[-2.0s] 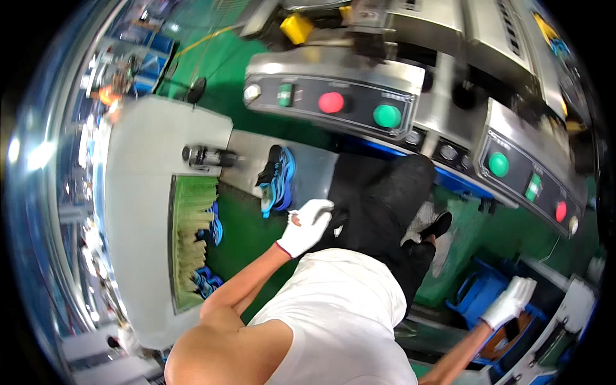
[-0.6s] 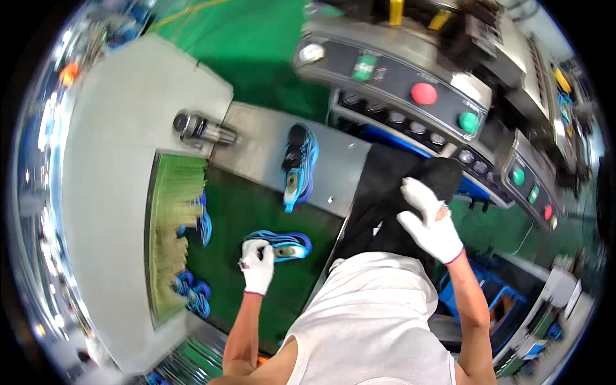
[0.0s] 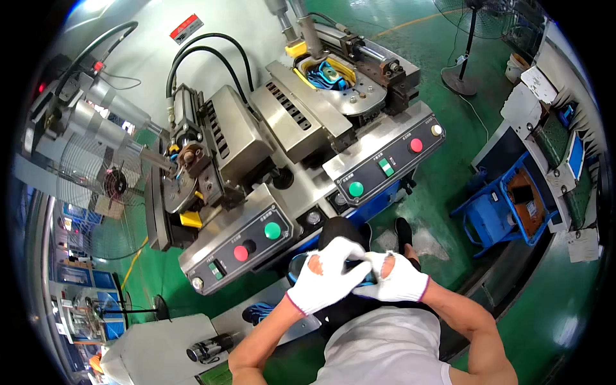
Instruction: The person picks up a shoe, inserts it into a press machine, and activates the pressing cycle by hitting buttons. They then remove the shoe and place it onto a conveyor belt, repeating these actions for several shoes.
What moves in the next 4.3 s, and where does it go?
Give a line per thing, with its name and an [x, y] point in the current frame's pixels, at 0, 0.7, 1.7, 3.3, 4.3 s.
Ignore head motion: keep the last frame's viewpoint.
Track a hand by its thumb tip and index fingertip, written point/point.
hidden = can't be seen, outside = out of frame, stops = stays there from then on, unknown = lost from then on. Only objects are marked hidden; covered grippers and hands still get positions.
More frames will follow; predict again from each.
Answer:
black and blue sneaker: [327, 269] [432, 217] [327, 64] [310, 45] [310, 45]
black and blue sneaker: [327, 75] [324, 80] [323, 251] [554, 237] hidden
left hand: [365, 269]/[359, 257] [313, 64]/[311, 59] [335, 284]/[343, 270] [517, 287]/[541, 273] [260, 335]/[242, 326]
right hand: [358, 293]/[359, 263] [431, 268]/[436, 262] [328, 63]/[349, 63] [509, 272]/[530, 255] unknown

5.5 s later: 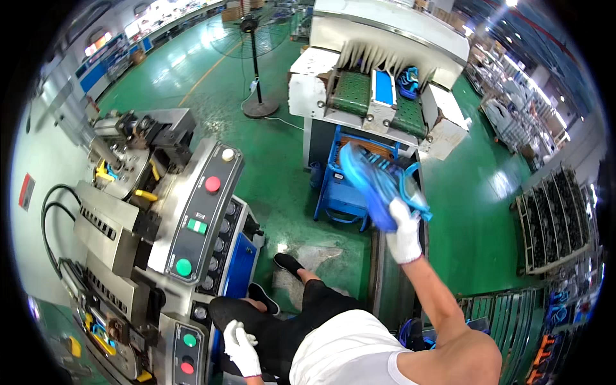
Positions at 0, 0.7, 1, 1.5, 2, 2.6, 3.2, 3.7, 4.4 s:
black and blue sneaker: [381, 185] [422, 85] hidden hidden hidden hidden hidden hidden hidden
black and blue sneaker: [102, 335] [102, 335] [102, 335] [102, 335] [102, 335] [102, 335] [106, 327] outside outside
black and blue sneaker: outside outside outside outside outside [194, 369] [190, 331] [138, 340] [106, 307]
left hand: [238, 329]/[233, 322] [246, 328]/[244, 325] [249, 368]/[241, 367] outside outside [147, 374]/[124, 370] [94, 316]/[85, 320] outside outside
right hand: [390, 204]/[396, 188] [411, 103]/[421, 101] [369, 164]/[374, 169] [252, 262]/[242, 246] outside [224, 361]/[212, 346] [242, 340]/[225, 320] [164, 333]/[157, 322] [105, 313]/[104, 301]

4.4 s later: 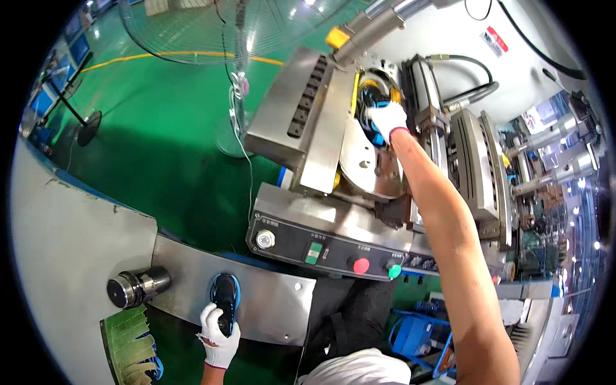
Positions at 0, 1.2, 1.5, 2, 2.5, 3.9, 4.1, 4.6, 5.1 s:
black and blue sneaker: [224, 301] [403, 330] [487, 343] [504, 339] hidden hidden hidden hidden hidden
black and blue sneaker: [375, 116] [502, 196] stops
black and blue sneaker: outside outside outside outside outside outside outside outside [409, 384]
left hand: [233, 325]/[219, 311] [382, 338]/[388, 318] [469, 357]/[486, 345] [404, 350]/[414, 340] [394, 334]/[396, 323] [162, 353]/[144, 350] outside outside [319, 352]/[321, 348]
right hand: [370, 111]/[378, 111] [382, 355]/[409, 320] [448, 349]/[472, 348] [505, 329]/[502, 336] [504, 339]/[505, 342] [392, 295]/[393, 274] [413, 295]/[415, 277] [404, 295]/[404, 275] [334, 363]/[336, 344]

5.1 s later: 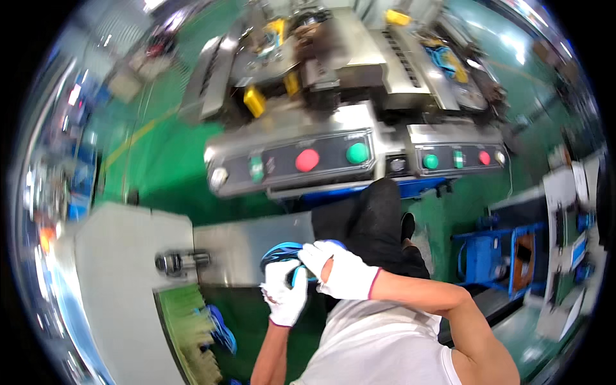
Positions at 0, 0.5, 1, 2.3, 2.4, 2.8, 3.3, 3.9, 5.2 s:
black and blue sneaker: [441, 60] [441, 60] [402, 48] [389, 211] [383, 207] [386, 207] [412, 232] [486, 262] hidden
black and blue sneaker: [298, 260] [454, 229] [462, 221] [443, 62] [441, 64] [450, 41] stops
left hand: [300, 271]/[296, 264] [449, 90]/[441, 66] [407, 32]/[408, 32] [378, 243]/[385, 231] [373, 242]/[378, 227] [377, 240]/[385, 226] [394, 200]/[393, 202] [464, 216]/[465, 216] [318, 253]/[318, 250]
right hand: [314, 279]/[303, 255] [452, 249]/[450, 235] [449, 242]/[453, 236] [436, 60]/[445, 63] [432, 58]/[441, 62] [437, 94]/[450, 71] [431, 213]/[451, 182] [437, 270]/[451, 247] [514, 267]/[513, 266]

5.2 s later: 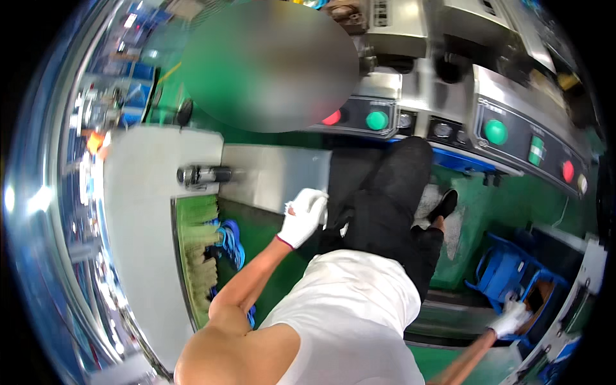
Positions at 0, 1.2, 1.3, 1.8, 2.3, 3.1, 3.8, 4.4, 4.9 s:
black and blue sneaker: outside outside outside [311, 4] outside [254, 179] [251, 176] [257, 186] [303, 184]
black and blue sneaker: [230, 243] [258, 195] [271, 178] [411, 182] [416, 177] outside [328, 3] outside outside
left hand: [322, 199]/[323, 196] [295, 211]/[288, 187] [302, 196]/[307, 159] outside outside [267, 200]/[252, 186] [265, 199]/[251, 184] [268, 195]/[253, 182] [294, 166]/[290, 166]
right hand: [521, 303]/[521, 301] [297, 212]/[298, 181] [313, 202]/[323, 164] [404, 236]/[421, 193] [415, 227]/[430, 201] outside [322, 2]/outside [314, 122]/[316, 76] [326, 225]/[344, 170]

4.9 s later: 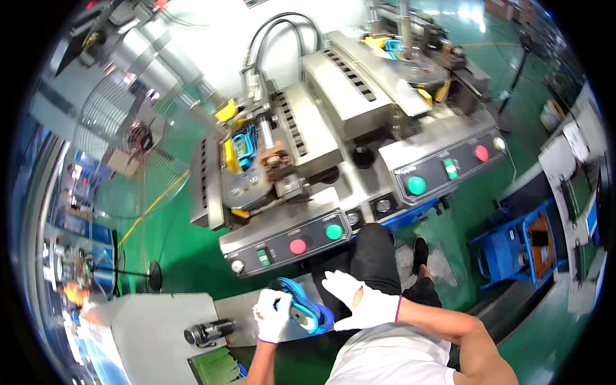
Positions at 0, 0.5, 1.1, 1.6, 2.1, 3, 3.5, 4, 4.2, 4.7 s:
black and blue sneaker: [303, 306] [512, 265] [581, 172] [585, 161] [585, 161] [585, 161] [585, 161] [585, 161] [585, 161] hidden
black and blue sneaker: hidden hidden hidden hidden hidden outside [302, 372] [358, 292] [391, 239] [452, 259]
left hand: [288, 296]/[285, 298] [486, 278]/[507, 250] [397, 297]/[396, 280] [405, 286]/[403, 269] [300, 338]/[292, 333] outside [284, 373]/[285, 373] [342, 269]/[344, 265] [440, 266]/[435, 252] [382, 76]/[365, 63]
right hand: [337, 325]/[327, 281] [484, 285]/[493, 264] [571, 168]/[575, 186] [567, 178]/[575, 179] [405, 239]/[407, 220] [374, 245]/[368, 225] [350, 298]/[339, 278] [363, 318]/[368, 269] [405, 279]/[416, 250] [459, 275]/[458, 257]

